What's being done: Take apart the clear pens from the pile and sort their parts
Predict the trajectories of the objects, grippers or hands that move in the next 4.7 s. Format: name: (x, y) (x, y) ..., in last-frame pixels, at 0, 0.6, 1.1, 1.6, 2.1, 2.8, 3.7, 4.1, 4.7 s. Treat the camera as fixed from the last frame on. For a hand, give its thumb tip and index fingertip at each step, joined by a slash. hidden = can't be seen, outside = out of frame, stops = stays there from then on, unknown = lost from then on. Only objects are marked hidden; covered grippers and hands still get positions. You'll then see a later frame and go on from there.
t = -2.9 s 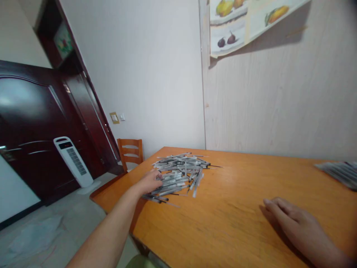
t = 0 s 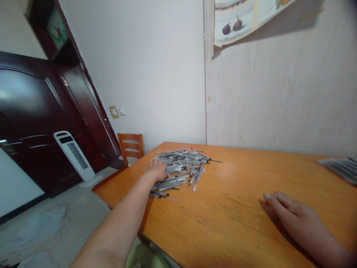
clear pen barrel: hidden hidden hidden hidden hidden hidden hidden (212, 174) (221, 177)
left hand: (165, 175)/(165, 171) (162, 166)/(162, 163) (186, 170)/(185, 166) (205, 183)/(203, 174) (205, 182)/(203, 174) (211, 183)/(204, 175) (209, 179)/(204, 174) (210, 181)/(207, 179) (217, 181)/(212, 183)

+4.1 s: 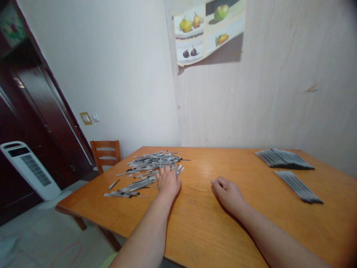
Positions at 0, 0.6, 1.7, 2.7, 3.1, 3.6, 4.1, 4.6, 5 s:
clear pen barrel: (180, 172) (186, 173) (208, 164) (223, 177) (227, 176) stops
left hand: (177, 178)/(176, 177) (182, 177)/(179, 179) (204, 160)/(207, 159) (232, 175)/(227, 180) (232, 175)/(231, 180) (233, 175)/(231, 180) (232, 176)/(234, 179) (230, 174)/(233, 179) (233, 174)/(232, 179)
right hand: (213, 181)/(219, 191) (213, 180)/(217, 189) (214, 176)/(212, 184) (231, 163)/(227, 170) (233, 162)/(230, 171) stops

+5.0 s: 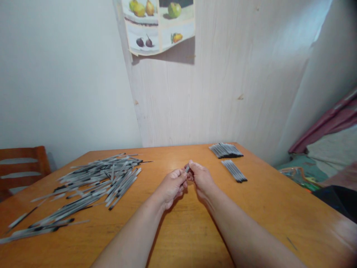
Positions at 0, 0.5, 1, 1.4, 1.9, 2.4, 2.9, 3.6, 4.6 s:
clear pen barrel: (184, 176) (183, 177) (180, 181) (177, 181) (179, 183) (182, 177) (183, 173) (166, 172) (155, 175)
left hand: (188, 173)/(188, 177) (188, 173)/(188, 178) (184, 173)/(187, 177) (181, 172)/(185, 176) (183, 170)/(185, 178) (184, 171)/(185, 180) (185, 175)/(189, 180) (168, 169)/(170, 172) (154, 168)/(155, 168)
right hand: (189, 161)/(186, 169) (189, 161)/(187, 169) (189, 161)/(185, 167) (188, 163)/(182, 165) (187, 164)/(185, 168) (187, 164)/(185, 168) (187, 163)/(186, 168) (187, 166)/(188, 168) (186, 170)/(187, 175)

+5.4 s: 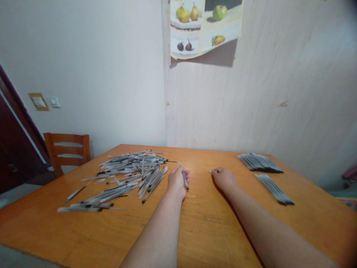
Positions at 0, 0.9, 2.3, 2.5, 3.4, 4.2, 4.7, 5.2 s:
clear pen barrel: (184, 175) (183, 169) (183, 163) (183, 163) (184, 165) (193, 163) (198, 173) (202, 175)
left hand: (184, 168)/(185, 169) (181, 162)/(180, 163) (186, 161)/(183, 163) (187, 160)/(184, 163) (189, 160)/(185, 165) (187, 160)/(177, 162) (203, 175)/(201, 172) (205, 173)/(207, 179)
right hand: (212, 171)/(213, 177) (198, 170)/(196, 178) (197, 167)/(198, 175) (198, 167)/(195, 177) (199, 165)/(196, 175) (208, 164)/(209, 166) (206, 165)/(208, 168) (208, 163)/(204, 165)

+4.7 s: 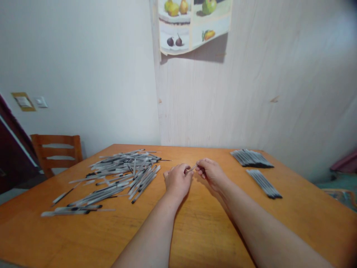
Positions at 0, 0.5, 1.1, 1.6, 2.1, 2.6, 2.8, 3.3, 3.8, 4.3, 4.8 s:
clear pen barrel: (190, 171) (194, 173) (194, 174) (194, 174) (187, 175) (187, 176) (187, 176) (186, 175) (181, 170) (179, 165) (192, 160)
small black pen tip: hidden hidden hidden (199, 162) (211, 159) (211, 170) stops
left hand: (194, 173)/(192, 170) (196, 171)/(198, 177) (196, 172)/(198, 177) (196, 172)/(198, 178) (190, 169)/(193, 173) (190, 169)/(193, 173) (190, 169)/(192, 173) (189, 168)/(192, 171) (181, 162)/(181, 163) (178, 161)/(173, 160) (178, 167)/(179, 165)
right hand: (197, 162)/(199, 165) (199, 161)/(196, 163) (198, 160)/(200, 167) (201, 161)/(197, 163) (208, 163)/(208, 162) (211, 172)/(210, 170) (211, 172)/(210, 170) (217, 165)/(213, 165) (193, 167)/(194, 170) (187, 171)/(190, 176) (198, 157)/(199, 160)

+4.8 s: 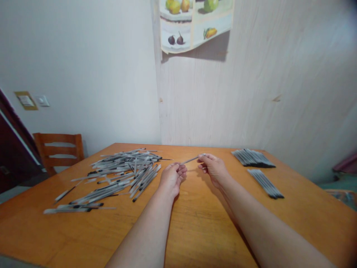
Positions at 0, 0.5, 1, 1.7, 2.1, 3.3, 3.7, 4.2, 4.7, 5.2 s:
clear pen barrel: (192, 159) (208, 155) (218, 156) (216, 159) (216, 159) (179, 166) stops
thin black ink refill: (184, 163) (189, 161) (185, 164) (195, 174) stops
left hand: (179, 166)/(180, 164) (178, 166)/(177, 164) (180, 168)/(179, 167) (191, 184)/(193, 182) (193, 183)/(193, 182) (175, 172)/(175, 175) (174, 176)/(173, 176) (175, 174)/(172, 175) (172, 167)/(169, 164) (159, 162)/(158, 160)
right hand: (199, 156)/(200, 160) (218, 152)/(216, 154) (226, 154)/(225, 155) (223, 156)/(223, 157) (223, 156)/(222, 158) (212, 163)/(213, 165) (213, 164)/(212, 168) (214, 163)/(211, 167) stops

